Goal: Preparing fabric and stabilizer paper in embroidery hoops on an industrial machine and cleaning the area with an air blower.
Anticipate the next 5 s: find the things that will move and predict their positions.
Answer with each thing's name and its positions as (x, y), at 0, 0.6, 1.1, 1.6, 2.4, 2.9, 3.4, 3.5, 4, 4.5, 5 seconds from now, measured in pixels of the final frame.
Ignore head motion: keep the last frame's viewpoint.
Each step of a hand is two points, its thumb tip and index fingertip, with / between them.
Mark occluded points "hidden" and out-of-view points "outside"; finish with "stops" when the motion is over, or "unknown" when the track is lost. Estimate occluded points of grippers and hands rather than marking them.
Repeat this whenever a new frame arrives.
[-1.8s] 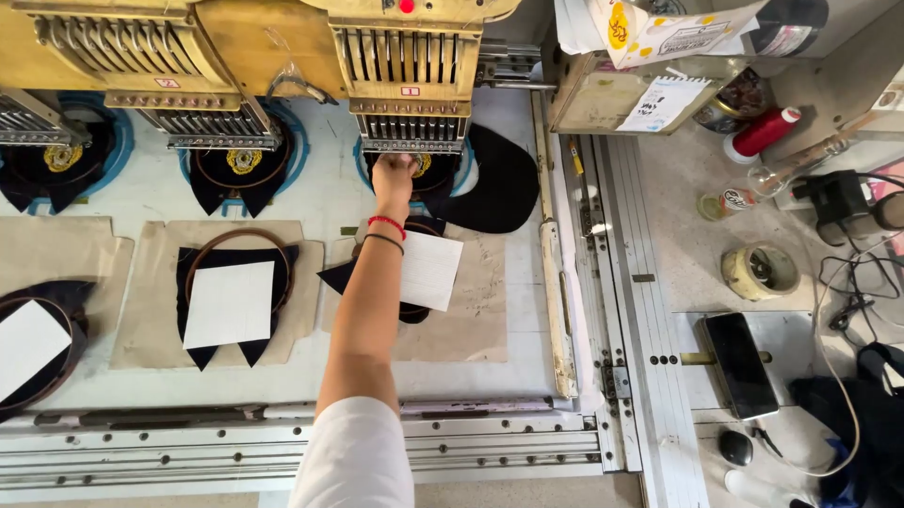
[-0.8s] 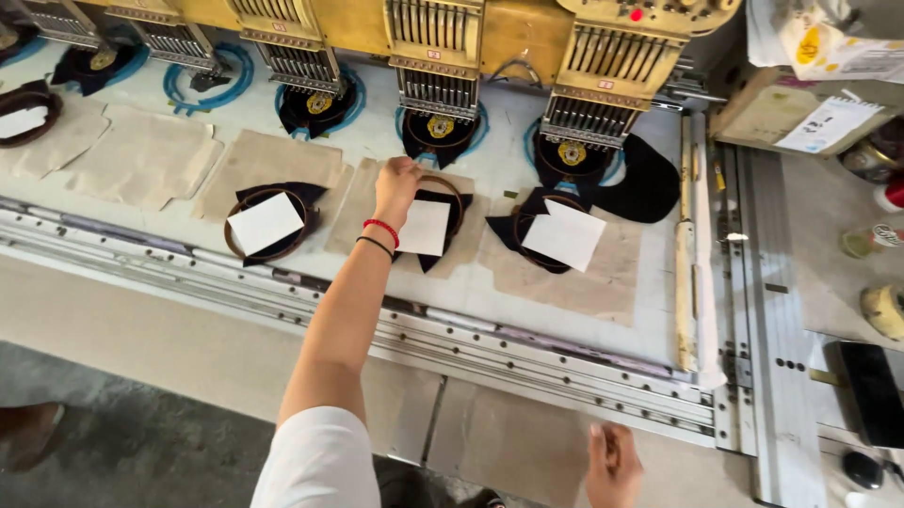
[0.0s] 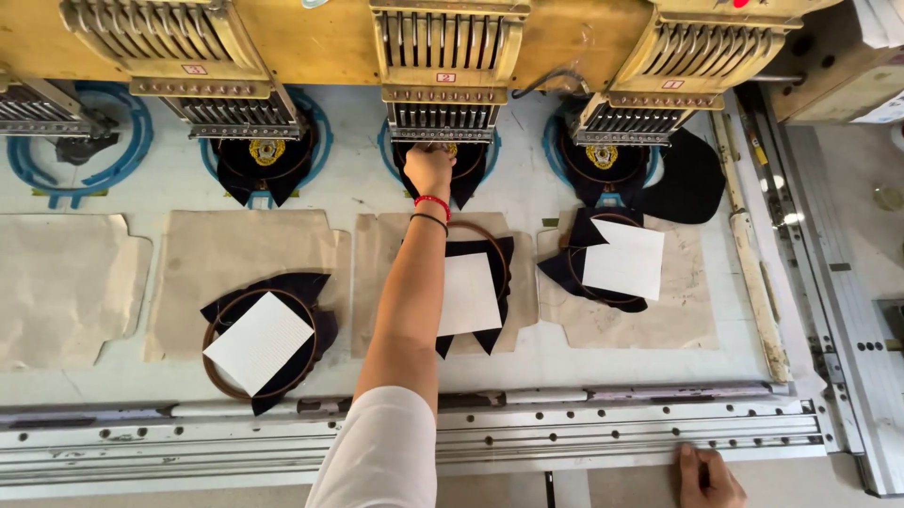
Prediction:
left hand: (437, 150)/(446, 148) (422, 136)/(434, 132) (439, 170)/(435, 179) (431, 142)/(447, 150) (272, 266)/(281, 257) (243, 151)/(224, 140) (245, 157)/(223, 168) (225, 157)/(229, 160) (135, 188)/(146, 186) outside outside
right hand: (684, 445)/(688, 463) (684, 447)/(685, 463) (682, 449)/(686, 464) (681, 447)/(686, 467) (643, 443)/(639, 446) (410, 409)/(416, 440) (413, 403)/(417, 434) (412, 401)/(416, 432) (439, 375)/(448, 387) (22, 414)/(35, 446) (36, 404)/(35, 442)

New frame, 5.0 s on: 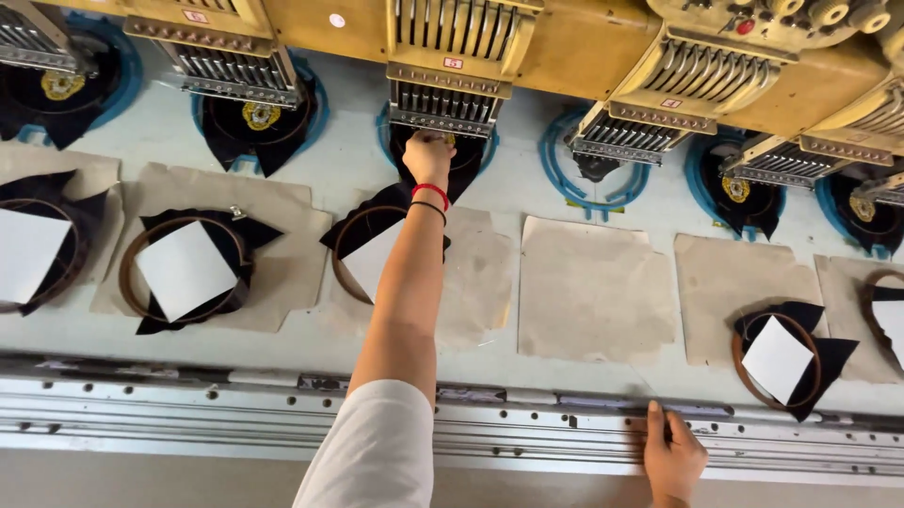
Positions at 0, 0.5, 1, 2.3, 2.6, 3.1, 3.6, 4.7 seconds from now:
left hand: (434, 144)/(447, 137) (418, 118)/(433, 119) (446, 153)/(441, 169) (254, 224)/(256, 224) (223, 120)/(212, 108) (232, 112)/(235, 112) (199, 104)/(212, 90) (5, 71)/(13, 61)
right hand: (656, 405)/(660, 439) (652, 406)/(655, 439) (649, 407)/(654, 441) (576, 404)/(569, 434) (491, 385)/(491, 411) (490, 382)/(485, 417) (496, 384)/(495, 410) (114, 356)/(114, 394)

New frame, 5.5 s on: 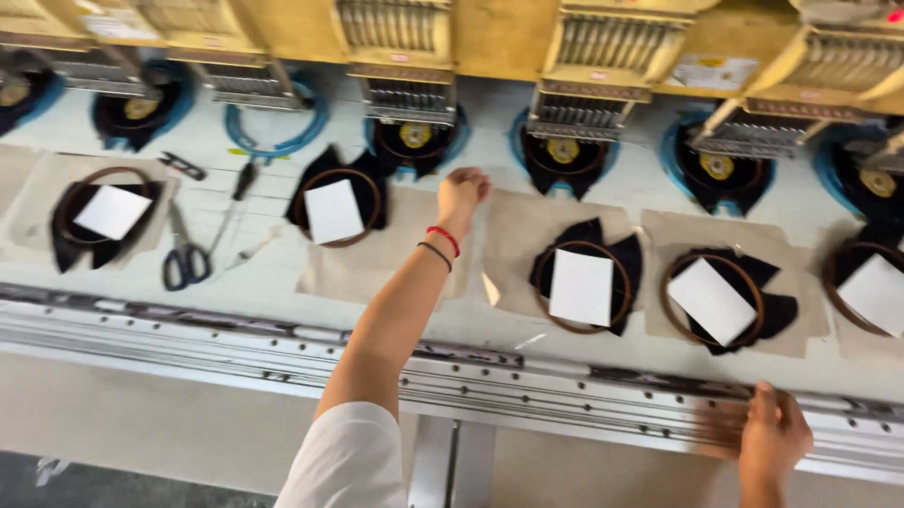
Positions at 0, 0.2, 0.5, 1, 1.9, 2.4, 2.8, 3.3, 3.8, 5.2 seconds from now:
left hand: (476, 176)/(479, 167) (394, 159)/(390, 150) (406, 128)/(395, 127) (391, 138)/(405, 139) (110, 129)/(110, 124) (118, 107)/(123, 98) (98, 115)/(109, 114) (37, 112)/(47, 101) outside outside
right hand: (759, 383)/(750, 403) (565, 376)/(558, 389) (465, 354)/(473, 380) (468, 349)/(473, 377) (251, 331)/(285, 311) (210, 301)/(245, 290) (224, 301)/(258, 293) (174, 301)/(202, 290) outside outside

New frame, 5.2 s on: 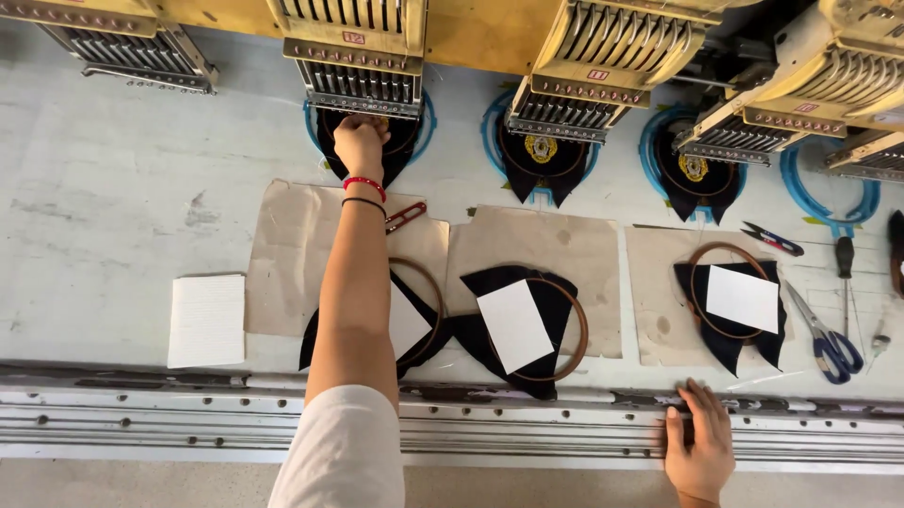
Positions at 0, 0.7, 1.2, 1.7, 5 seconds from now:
left hand: (367, 131)/(375, 117) (345, 112)/(357, 104) (328, 164)/(334, 165) (369, 143)/(374, 150) outside
right hand: (675, 407)/(679, 390) (673, 407)/(678, 392) (671, 407)/(676, 393) (670, 404)/(676, 389) outside

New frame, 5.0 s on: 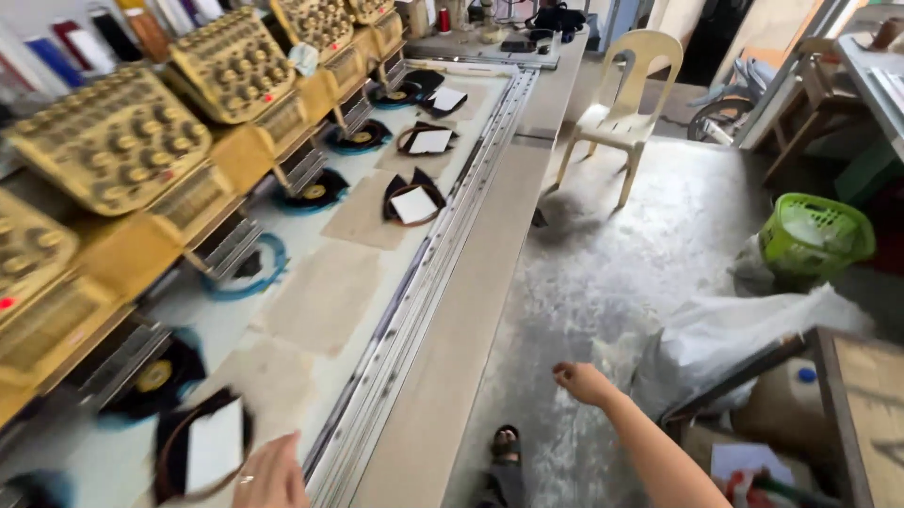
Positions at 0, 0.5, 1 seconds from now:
left hand: (279, 460)/(295, 433) (556, 129)/(566, 116) (549, 102)/(558, 83)

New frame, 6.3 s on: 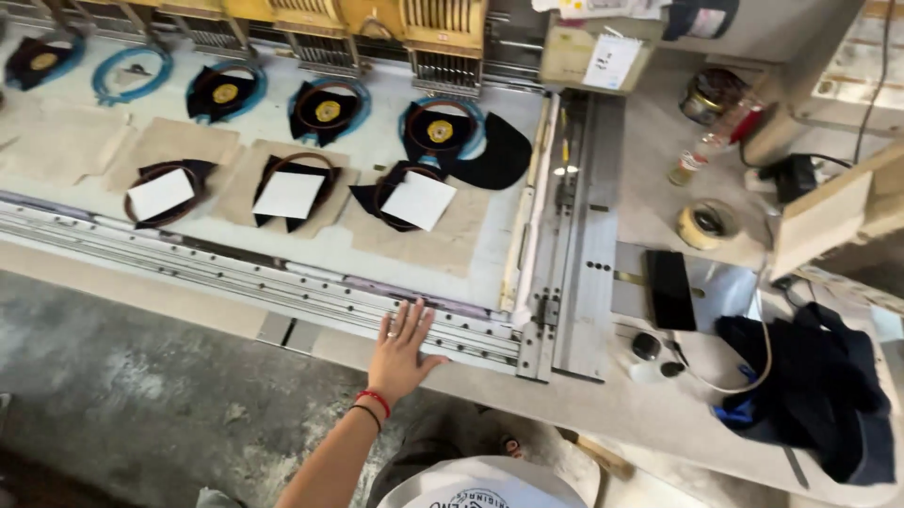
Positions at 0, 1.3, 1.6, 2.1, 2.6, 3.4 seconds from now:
brown hoop with badge-embroidered dark fabric: (439, 131) (439, 131) (436, 128) (442, 124) (429, 219) (427, 244)
white stabilizer paper sheet: (418, 200) (418, 200) (418, 200) (418, 200) (418, 200) (415, 107)
left hand: (453, 361)/(434, 310) (422, 177)/(419, 150) (438, 159)/(440, 152) (383, 115)/(386, 112) (428, 130)/(430, 131) (393, 178)/(401, 168)

